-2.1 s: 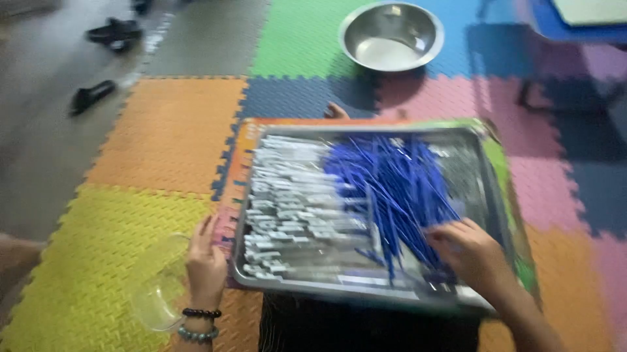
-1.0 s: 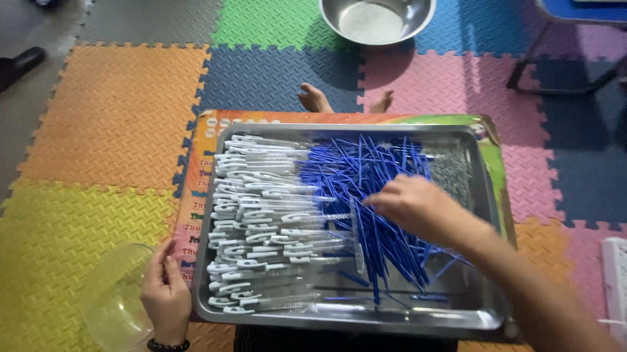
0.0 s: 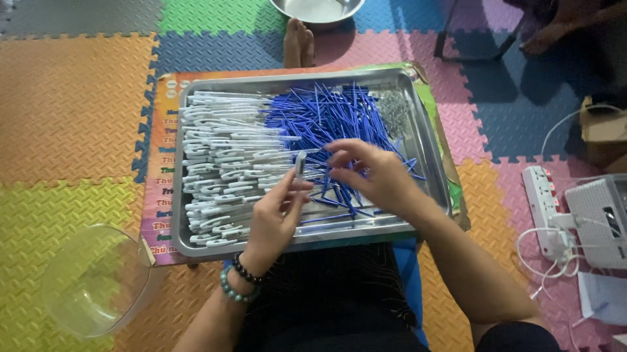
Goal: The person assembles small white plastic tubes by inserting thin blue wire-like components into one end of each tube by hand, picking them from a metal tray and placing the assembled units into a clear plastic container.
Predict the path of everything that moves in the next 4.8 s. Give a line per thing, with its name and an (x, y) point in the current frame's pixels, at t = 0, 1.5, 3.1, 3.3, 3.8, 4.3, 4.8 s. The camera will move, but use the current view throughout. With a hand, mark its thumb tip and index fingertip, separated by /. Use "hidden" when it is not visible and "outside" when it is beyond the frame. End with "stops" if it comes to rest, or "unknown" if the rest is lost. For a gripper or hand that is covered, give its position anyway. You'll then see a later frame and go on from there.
white and clear pen barrel: (299, 168) (266, 231) (242, 198) (323, 195) (324, 196) (323, 191) (308, 190)
left hand: (303, 196)/(297, 165) (267, 244)/(268, 223) (233, 225)/(241, 203) (322, 207)/(324, 188) (324, 208)/(328, 189) (324, 206)/(327, 186) (317, 202)/(313, 180)
right hand: (332, 176)/(327, 149) (419, 167)/(417, 163) (365, 167)/(364, 163) (345, 166)/(346, 161) (336, 180)/(336, 176) (346, 178)/(342, 172) (354, 174)/(358, 173)

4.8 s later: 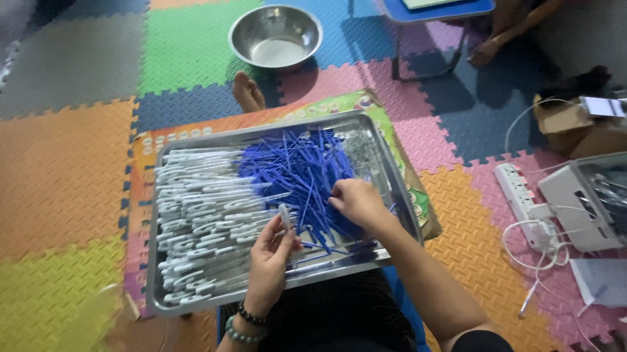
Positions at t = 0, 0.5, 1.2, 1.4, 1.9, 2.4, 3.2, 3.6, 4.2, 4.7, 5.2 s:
white and clear pen barrel: (286, 221) (286, 220) (296, 220) (300, 223) (301, 223) (296, 223) (309, 228) (304, 224) (301, 224) (300, 222) (153, 250)
thin blue ink refill: hidden (331, 197) (325, 163) (315, 167) (305, 200) hidden hidden hidden hidden hidden hidden
short blue pen plunger: hidden hidden hidden hidden (363, 246) (359, 247) (318, 212) (305, 202) (302, 205) (301, 205) hidden
left hand: (293, 232)/(287, 211) (290, 233)/(287, 211) (296, 232)/(293, 211) (300, 235)/(298, 213) (301, 238)/(299, 216) (299, 236)/(291, 211) (306, 242)/(309, 217) (303, 239)/(304, 215) (300, 238)/(301, 215) (299, 236)/(300, 216) (184, 258)/(181, 248)
right hand: (329, 199)/(334, 197) (322, 200)/(330, 200) (324, 168)/(335, 129) (314, 173)/(320, 137) (316, 194)/(307, 184) (368, 246)/(370, 242) (330, 203)/(324, 200) (308, 194)/(308, 184) (303, 199)/(299, 193) (303, 204)/(300, 205) (334, 197)/(331, 191)

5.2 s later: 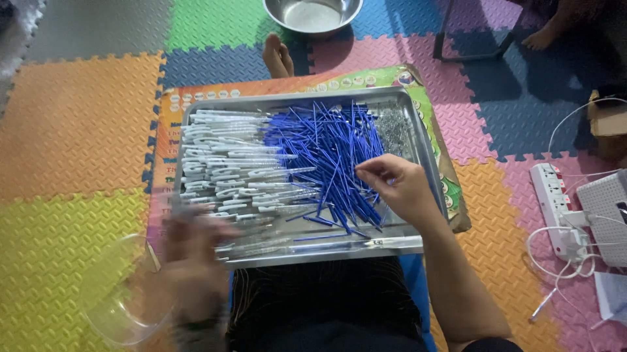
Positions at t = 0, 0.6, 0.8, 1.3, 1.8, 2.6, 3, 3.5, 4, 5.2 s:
white and clear pen barrel: (177, 209) (174, 246) (174, 258) (171, 284) stops
white and clear pen barrel: hidden hidden hidden (252, 219) (283, 209) (291, 198) (308, 197) (325, 203) stops
left hand: (207, 221)/(205, 211) (109, 255)/(93, 242) (221, 230)/(223, 216) (246, 228)/(247, 214) (269, 215)/(266, 204) (293, 202)/(286, 178) (318, 218)/(300, 185) (325, 220)/(329, 200) (330, 224)/(334, 201) (331, 223)/(332, 199)
right hand: (361, 178)/(358, 172) (338, 224)/(341, 220) (342, 224)/(349, 222) (381, 204)/(377, 191) (384, 198)/(392, 162) (389, 184)/(389, 155) (407, 156)/(406, 160) (395, 154)/(394, 151) (340, 184)/(343, 175) (350, 186)/(334, 182)

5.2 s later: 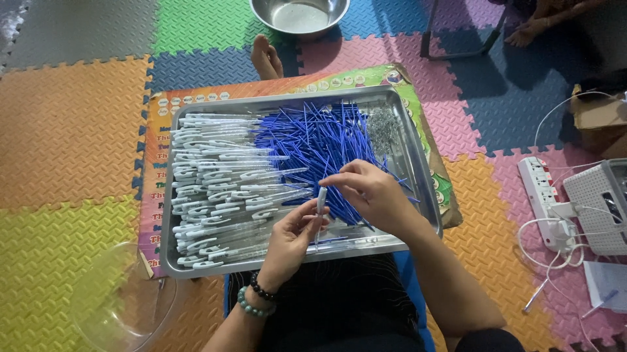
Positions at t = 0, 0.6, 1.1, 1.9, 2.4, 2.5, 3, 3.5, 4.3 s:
thin blue ink refill: hidden (355, 158) (369, 150) (351, 160) (323, 179) hidden hidden hidden hidden
short blue pen plunger: hidden hidden hidden hidden hidden hidden (351, 194) (335, 171) (332, 187)
right hand: (340, 184)/(324, 180) (350, 170)/(352, 148) (364, 152)/(378, 134) (350, 161)/(356, 145) (335, 194)/(328, 180) (346, 194)/(343, 187) (351, 200)/(352, 194) (335, 179)/(335, 161) (335, 185)/(332, 172)

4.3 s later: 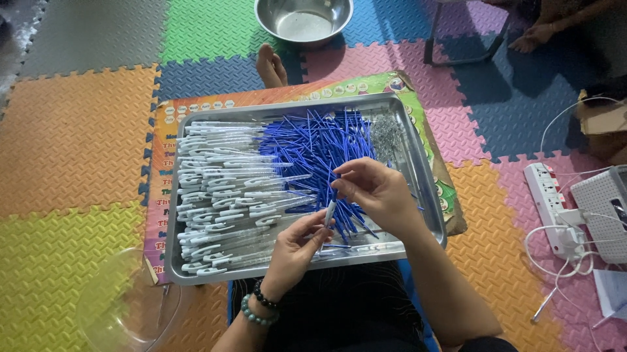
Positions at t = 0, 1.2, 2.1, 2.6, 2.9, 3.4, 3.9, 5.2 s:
right hand: (337, 189)/(335, 176) (337, 197)/(334, 194) (335, 193)/(345, 199) (333, 192)/(344, 198) (334, 191)/(337, 192) (335, 192)/(345, 200) (338, 196)/(334, 195) (336, 191)/(348, 202)

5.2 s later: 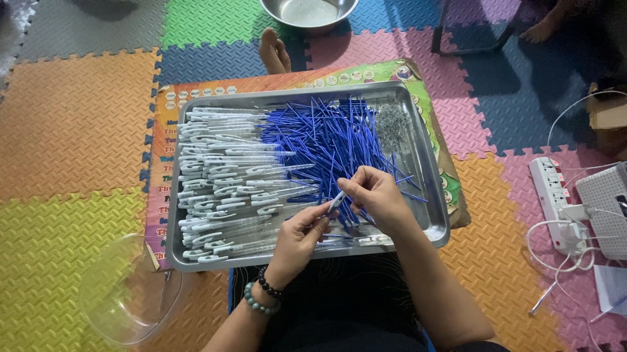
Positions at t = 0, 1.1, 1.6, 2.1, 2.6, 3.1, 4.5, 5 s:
white and clear pen barrel: (335, 203) (117, 204) (139, 264) (143, 263) (148, 262) stops
white and clear pen barrel: hidden hidden hidden hidden hidden (273, 157) (322, 188) (327, 193)
short blue pen plunger: hidden (94, 187) (132, 250) (137, 251) (145, 251) hidden hidden hidden
left hand: (328, 220)/(335, 201) (148, 221)/(123, 205) (131, 267)/(109, 266) (174, 214)/(166, 203) (268, 197)/(271, 189) (277, 165)/(281, 166) (321, 206)/(322, 186) (324, 211)/(328, 191)
right hand: (339, 182)/(351, 193) (348, 210)/(347, 201) (345, 215)/(345, 200) (355, 208)/(352, 196) (350, 180)/(352, 177) (373, 177)/(371, 174) (354, 166)/(355, 159) (332, 173)/(337, 167)

